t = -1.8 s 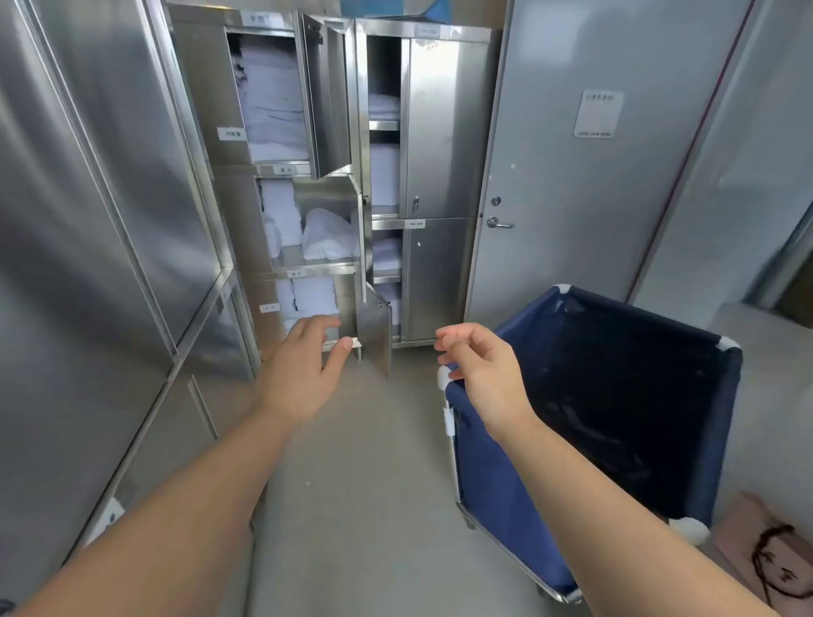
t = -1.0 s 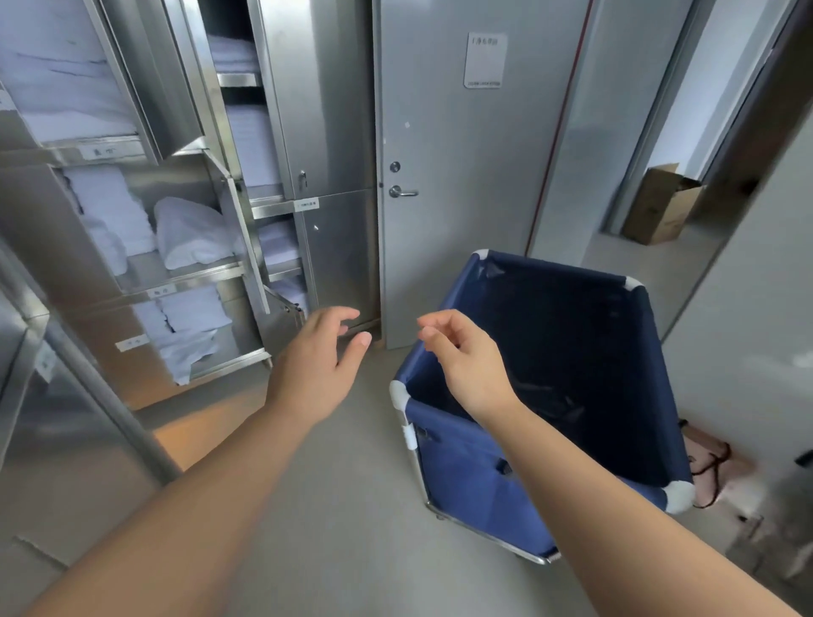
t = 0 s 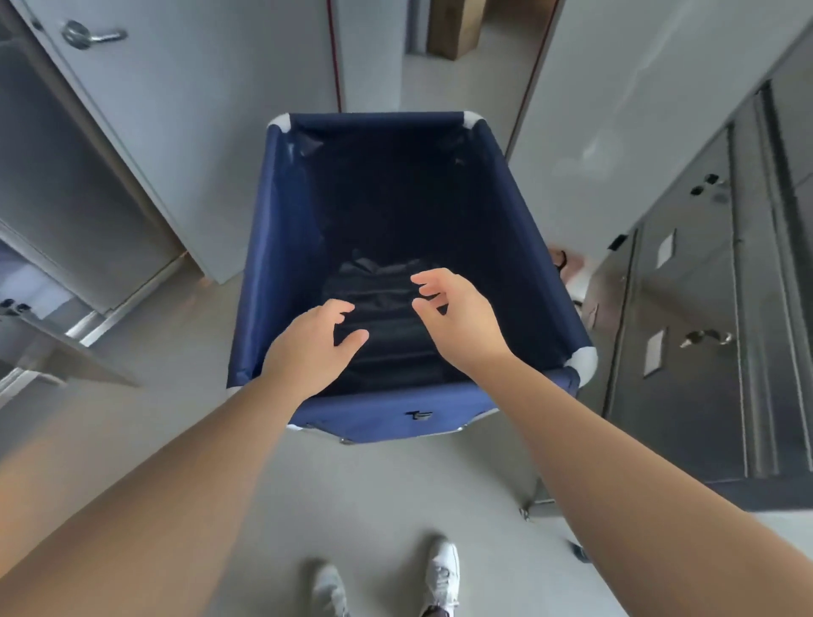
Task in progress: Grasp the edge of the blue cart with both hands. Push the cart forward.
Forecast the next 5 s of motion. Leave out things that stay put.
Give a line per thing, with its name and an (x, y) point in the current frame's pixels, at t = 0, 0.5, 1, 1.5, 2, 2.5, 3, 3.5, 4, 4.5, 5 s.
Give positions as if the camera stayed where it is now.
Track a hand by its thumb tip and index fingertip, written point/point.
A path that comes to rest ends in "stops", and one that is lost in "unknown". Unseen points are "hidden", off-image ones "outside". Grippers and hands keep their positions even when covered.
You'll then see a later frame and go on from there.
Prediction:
blue fabric laundry cart: (394, 261) (394, 261) (391, 270) (398, 282) (394, 269) (393, 258) (386, 240) (388, 223) (385, 204) (383, 184) (382, 166)
left hand: (363, 329)/(351, 305) (370, 378)/(359, 352) (379, 405)/(357, 411) (392, 430)/(368, 409) (383, 420)/(357, 394) (380, 403)/(351, 377) (365, 364)/(339, 339) (357, 319)/(336, 297) (338, 270)/(324, 256) (322, 224)/(311, 215) (297, 185)/(295, 179)
right hand: (420, 299)/(413, 279) (441, 352)/(436, 333) (450, 400)/(453, 382) (454, 418)/(464, 403) (446, 412)/(457, 398) (439, 395)/(451, 382) (424, 362)/(438, 348) (411, 316)/(427, 291) (386, 270)/(405, 255) (365, 219)/(384, 215) (336, 186)/(359, 187)

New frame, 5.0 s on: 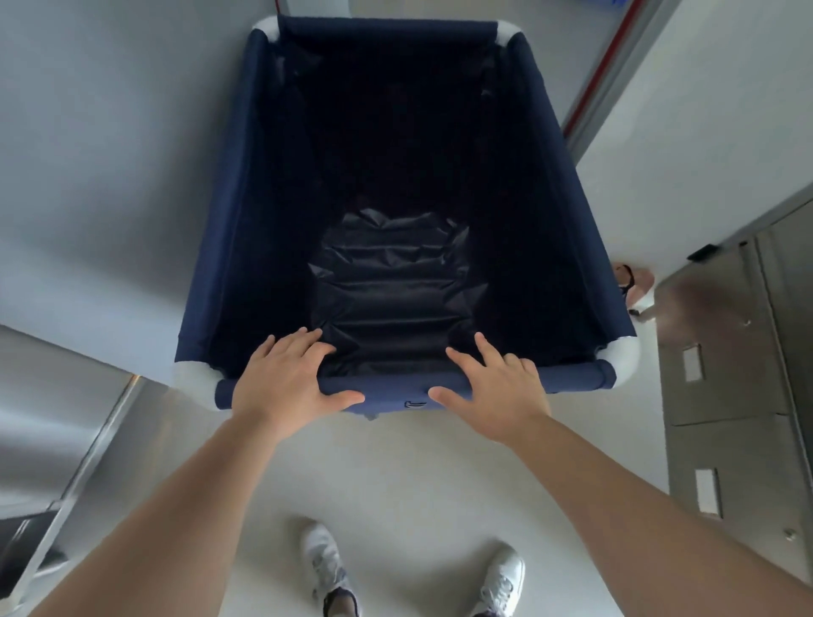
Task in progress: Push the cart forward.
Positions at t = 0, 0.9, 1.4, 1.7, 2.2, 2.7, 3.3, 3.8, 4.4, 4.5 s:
blue fabric laundry cart: (396, 206) (347, 137) (351, 96) (351, 68) (365, 37) (387, 10) outside outside outside outside
left hand: (357, 392)/(330, 348) (271, 291)/(270, 262) (280, 231)/(275, 211) (284, 197)/(282, 184) (303, 156)/(299, 150) (337, 118)/(328, 117) (332, 90)/(324, 87) (356, 58)/(358, 49) (375, 40)/(374, 35) (379, 36)/(377, 31)
right hand: (434, 385)/(450, 344) (335, 299)/(374, 281) (339, 237)/(373, 229) (338, 203)/(374, 204) (352, 158)/(384, 166) (384, 116)/(409, 129) (377, 83)/(405, 110) (397, 64)/(431, 70) (411, 35)/(443, 54) (416, 31)/(448, 49)

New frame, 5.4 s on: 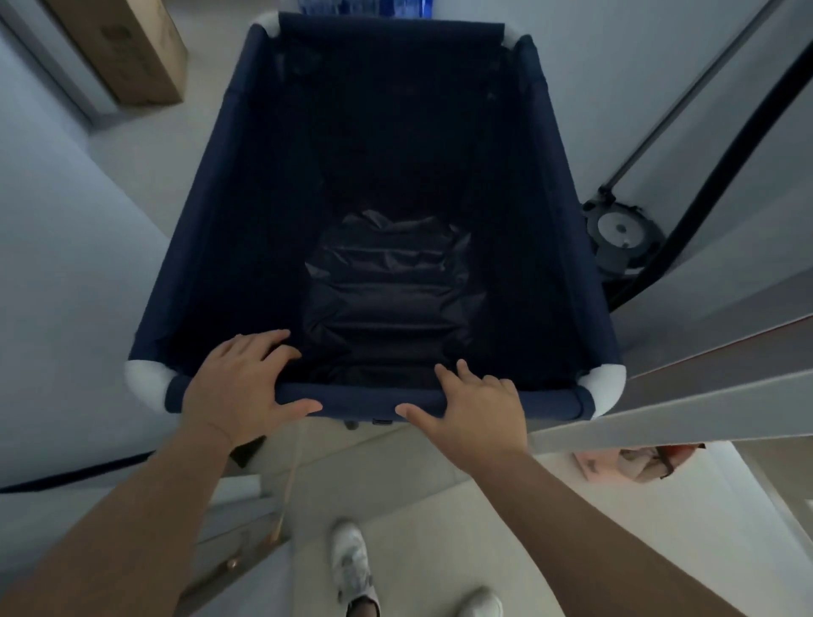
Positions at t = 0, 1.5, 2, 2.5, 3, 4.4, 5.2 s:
blue fabric laundry cart: (387, 210) (400, 33) outside outside outside outside outside
left hand: (316, 399)/(291, 360) (351, 158)/(336, 142) (359, 96)/(348, 89) (404, 65)/(389, 59) (421, 24)/(405, 28) outside outside
right hand: (401, 405)/(440, 364) (408, 152)/(441, 164) (407, 101)/(439, 120) (453, 60)/(477, 81) (466, 26)/(485, 48) outside outside

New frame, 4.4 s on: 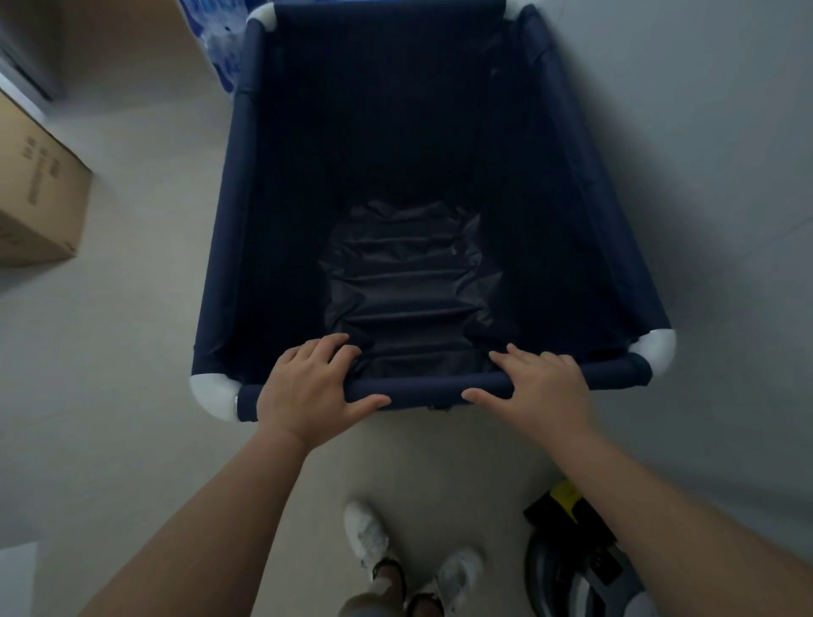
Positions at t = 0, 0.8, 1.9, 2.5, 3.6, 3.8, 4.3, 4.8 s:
blue fabric laundry cart: (414, 201) (417, 150) (462, 107) (463, 100) (442, 120) (441, 121) (440, 115) (438, 115)
left hand: (383, 390)/(351, 352) (406, 328)/(372, 305) (477, 278)/(433, 267) (474, 266)/(432, 262) (432, 260)/(407, 255) stops
right hand: (466, 390)/(496, 361) (483, 321)/(508, 301) (545, 262)/(554, 247) (543, 227)/(567, 259) (525, 240)/(535, 226) (524, 241)/(534, 231) (522, 232)/(531, 228) (521, 229)/(531, 229)

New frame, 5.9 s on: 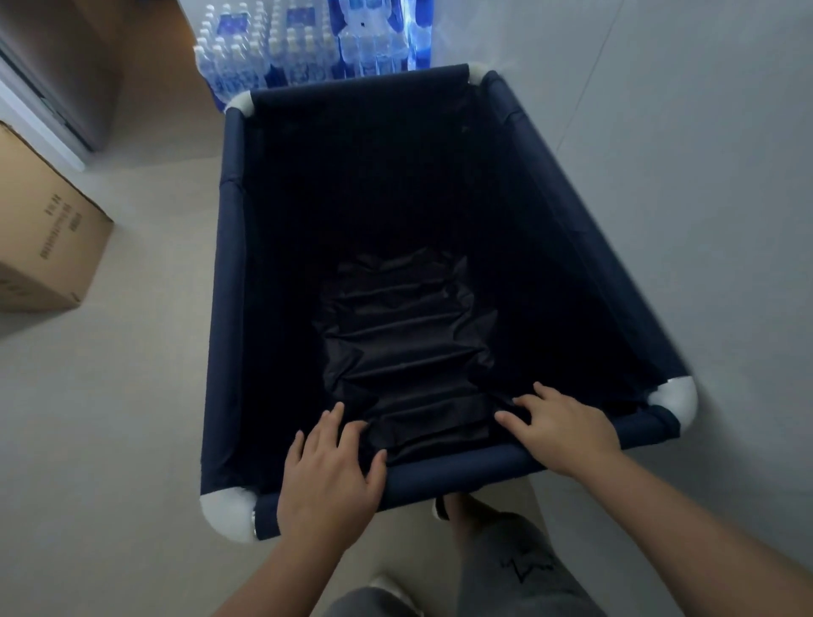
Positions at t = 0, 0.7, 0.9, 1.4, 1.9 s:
blue fabric laundry cart: (409, 270) (407, 279) (407, 282) (407, 274) (421, 284)
left hand: (379, 456)/(360, 433) (380, 453)/(362, 430) (381, 453)/(362, 428) (365, 449)/(358, 445) (325, 474)/(328, 479)
right hand: (498, 411)/(515, 396) (499, 409)/(516, 396) (499, 408)/(516, 394) (500, 407)/(515, 395) (481, 426)/(490, 403)

